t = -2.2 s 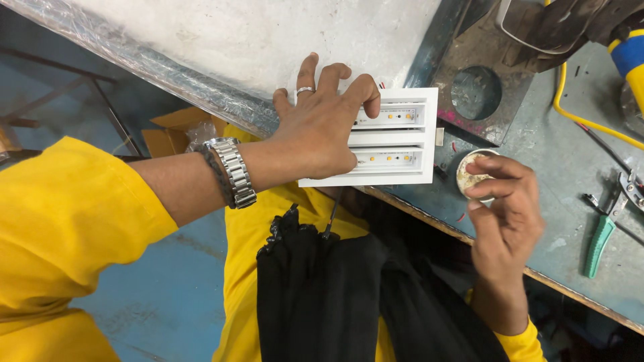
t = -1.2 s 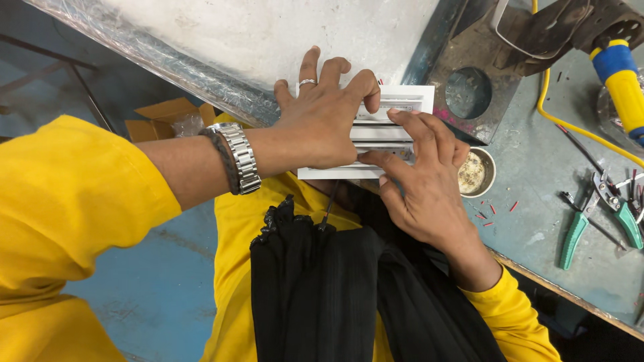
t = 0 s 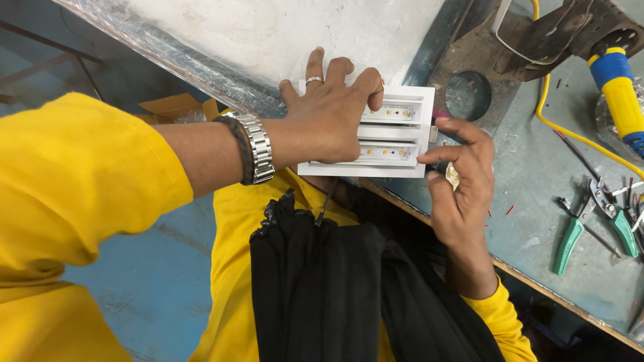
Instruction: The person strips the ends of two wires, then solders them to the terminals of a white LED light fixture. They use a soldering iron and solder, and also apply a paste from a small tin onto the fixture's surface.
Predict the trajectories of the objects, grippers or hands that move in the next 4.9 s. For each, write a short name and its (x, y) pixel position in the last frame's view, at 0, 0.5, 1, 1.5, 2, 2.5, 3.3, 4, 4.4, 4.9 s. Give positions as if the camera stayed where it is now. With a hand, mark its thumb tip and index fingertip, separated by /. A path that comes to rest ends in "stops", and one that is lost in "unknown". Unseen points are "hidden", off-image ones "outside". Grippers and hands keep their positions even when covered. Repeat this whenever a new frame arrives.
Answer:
white LED light fixture: (366, 132) (366, 133) (367, 132) (368, 133) (369, 132) (371, 134) (370, 135) (371, 136) (370, 136) (357, 143)
yellow and blue soldering iron: (617, 88) (617, 88) (617, 88) (617, 88) (617, 88) (617, 88) (617, 88) (617, 88) (617, 88) (608, 106)
left hand: (347, 152)/(374, 105) (353, 152)/(373, 106) (358, 155)/(373, 105) (353, 152)/(373, 106) (358, 152)/(375, 103) (362, 152)/(376, 103) (346, 146)/(375, 103) (344, 153)/(387, 81) (347, 156)/(386, 87) (342, 164)/(376, 97)
right hand: (431, 177)/(419, 158) (405, 174)/(377, 156) (407, 182)/(382, 162) (387, 179)/(368, 158) (385, 177)/(368, 157) (384, 178)/(371, 160) (475, 184)/(458, 171) (512, 194)/(510, 193) (575, 173)/(635, 143) (565, 103)/(618, 83)

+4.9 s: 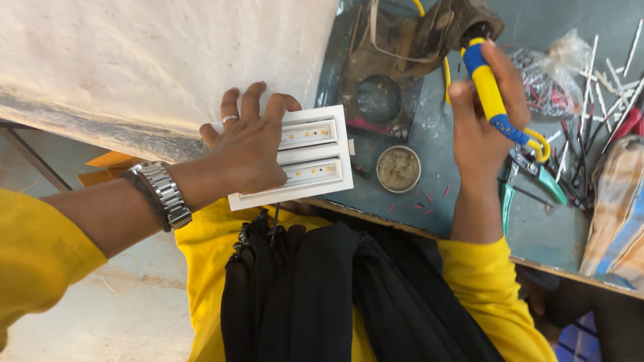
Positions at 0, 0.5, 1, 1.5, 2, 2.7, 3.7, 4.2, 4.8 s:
white LED light fixture: (288, 158) (288, 158) (284, 159) (282, 162) (282, 161) (275, 162) (293, 151) stops
yellow and blue soldering iron: (485, 82) (600, 199) (566, 185) (543, 185) (530, 176) (524, 176) (474, 217) (404, 217) (399, 217)
left hand: (278, 181)/(296, 111) (281, 184)/(294, 112) (275, 183)/(292, 112) (274, 186)/(289, 113) (276, 188)/(289, 114) (268, 188)/(282, 113) (280, 175)/(300, 107) (285, 172)/(303, 104) (286, 172)/(305, 102)
right hand: (459, 83)/(494, 59) (643, 202)/(601, 190) (592, 182)/(575, 183) (545, 179)/(543, 171) (525, 168)/(525, 161) (521, 169)/(517, 163) (456, 210)/(453, 191) (387, 212)/(383, 194) (385, 212)/(381, 194)

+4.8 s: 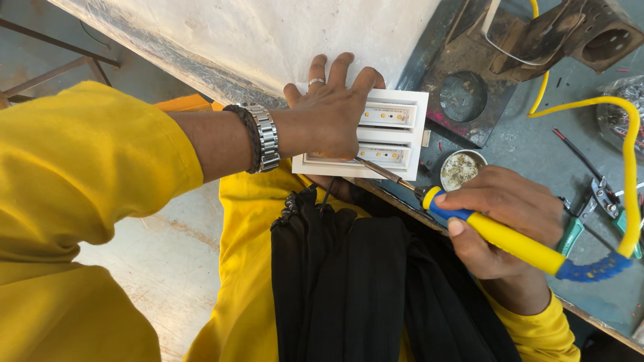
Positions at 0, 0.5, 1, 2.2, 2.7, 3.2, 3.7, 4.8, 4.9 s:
white LED light fixture: (362, 135) (362, 135) (360, 135) (354, 131) (347, 120) (319, 139) (346, 146) stops
yellow and blue soldering iron: (475, 221) (495, 221) (585, 236) (563, 223) (591, 261) (403, 182) (414, 173) (408, 158) (408, 158)
left hand: (345, 154)/(382, 88) (345, 155)/(382, 88) (343, 159)/(382, 88) (327, 131)/(339, 99) (359, 93)/(342, 76) (300, 151)/(307, 144) (293, 188)/(297, 187) (347, 134)/(353, 126) (349, 133)/(348, 127)
right hand: (450, 214)/(449, 196) (467, 215)/(467, 194) (573, 226)/(571, 207) (550, 235)/(579, 206) (573, 267)/(602, 244) (384, 174)/(384, 171) (391, 166)/(406, 158) (388, 158)/(401, 142) (390, 159)/(401, 142)

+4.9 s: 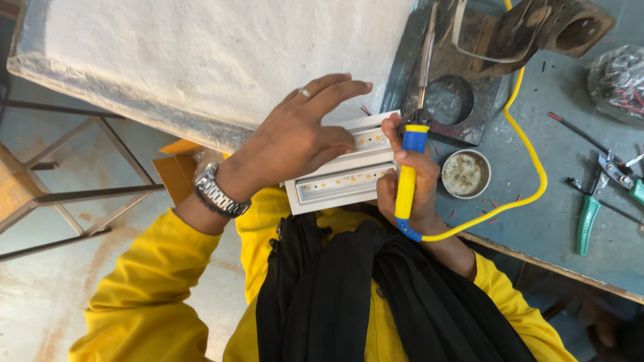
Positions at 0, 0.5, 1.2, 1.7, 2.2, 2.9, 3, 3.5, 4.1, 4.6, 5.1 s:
yellow and blue soldering iron: (410, 166) (410, 163) (406, 163) (408, 165) (408, 164) (407, 163) (407, 163) (408, 163) (560, 233) (491, 208) (472, 202)
left hand: (347, 153)/(346, 147) (352, 144)/(350, 117) (337, 145)/(337, 131) (345, 144)/(336, 129) (344, 142)/(334, 125) (338, 143)/(330, 118) (337, 143)/(329, 118) (337, 143)/(330, 118) (341, 143)/(334, 119) stops
right hand: (393, 168)/(400, 153) (393, 165)/(401, 154) (386, 168)/(397, 152) (387, 169)/(399, 156) (387, 168)/(399, 156) (386, 167)/(397, 156) (386, 168)/(397, 155) (387, 167)/(401, 155) (552, 239)/(560, 203) (480, 205)/(467, 181) (451, 196)/(444, 178)

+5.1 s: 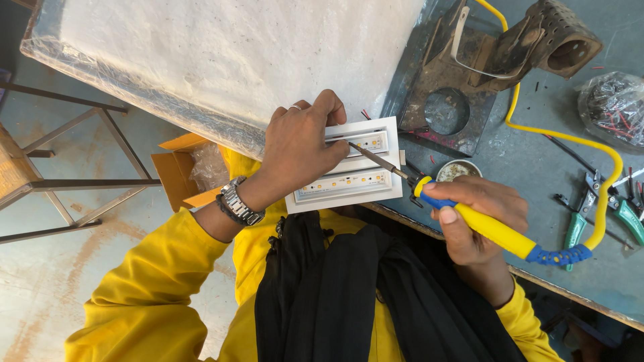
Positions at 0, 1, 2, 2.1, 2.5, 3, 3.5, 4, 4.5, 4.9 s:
white LED light fixture: (342, 166) (343, 166) (342, 165) (342, 165) (342, 165) (342, 166) (339, 167) (339, 168) (333, 170) (198, 133)
yellow and blue soldering iron: (461, 209) (476, 211) (472, 209) (469, 208) (464, 208) (476, 211) outside outside (539, 130) (539, 130)
short black cable with red and black wire ends: (414, 171) (414, 171) (414, 171) (414, 171) (414, 171) (414, 171) (414, 171) (414, 171) (414, 171) (393, 153)
left hand: (340, 146)/(335, 123) (338, 146)/(335, 121) (340, 145)/(337, 121) (340, 144)/(337, 121) (343, 144)/(338, 121) (341, 144)/(336, 121) (338, 145)/(334, 126) (348, 169)/(337, 139) (317, 209)/(321, 156) (235, 193)/(169, 149)
right hand: (441, 202)/(436, 185) (454, 203)/(447, 185) (450, 198)/(443, 182) (448, 198)/(442, 182) (444, 196)/(438, 181) (457, 197)/(451, 180) outside/(623, 206) (624, 103)/(638, 84) (461, 180)/(463, 170) (397, 168)/(406, 156)

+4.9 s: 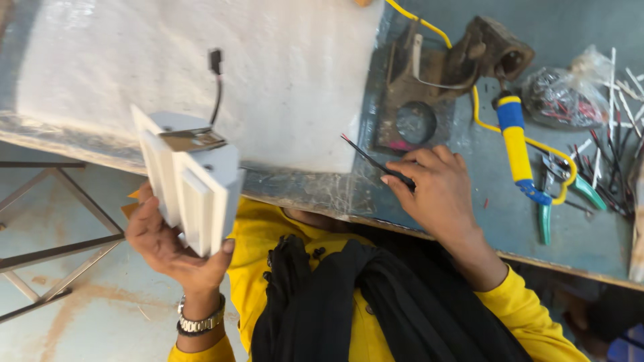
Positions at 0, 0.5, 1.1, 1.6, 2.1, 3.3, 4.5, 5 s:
white LED light fixture: (189, 181) (249, 164) (245, 150) (242, 167) (241, 168) (241, 172) (241, 177) (246, 179)
short black cable with red and black wire ends: (380, 167) (402, 148) (336, 209) (306, 225) (296, 231) (297, 242) (305, 247) (306, 265)
left hand: (236, 234)/(161, 203) (249, 220)/(221, 167) (225, 211)/(287, 128) (228, 231)/(285, 133) (236, 237)/(282, 136) (242, 243)/(274, 138) (246, 250)/(277, 144) (248, 254)/(289, 149)
right hand: (385, 180)/(391, 167) (397, 161)/(401, 151) (364, 211)/(375, 208) (343, 230)/(348, 232) (335, 263)/(330, 250) (337, 277)/(327, 261) (343, 274)/(341, 258) (339, 301)/(335, 289)

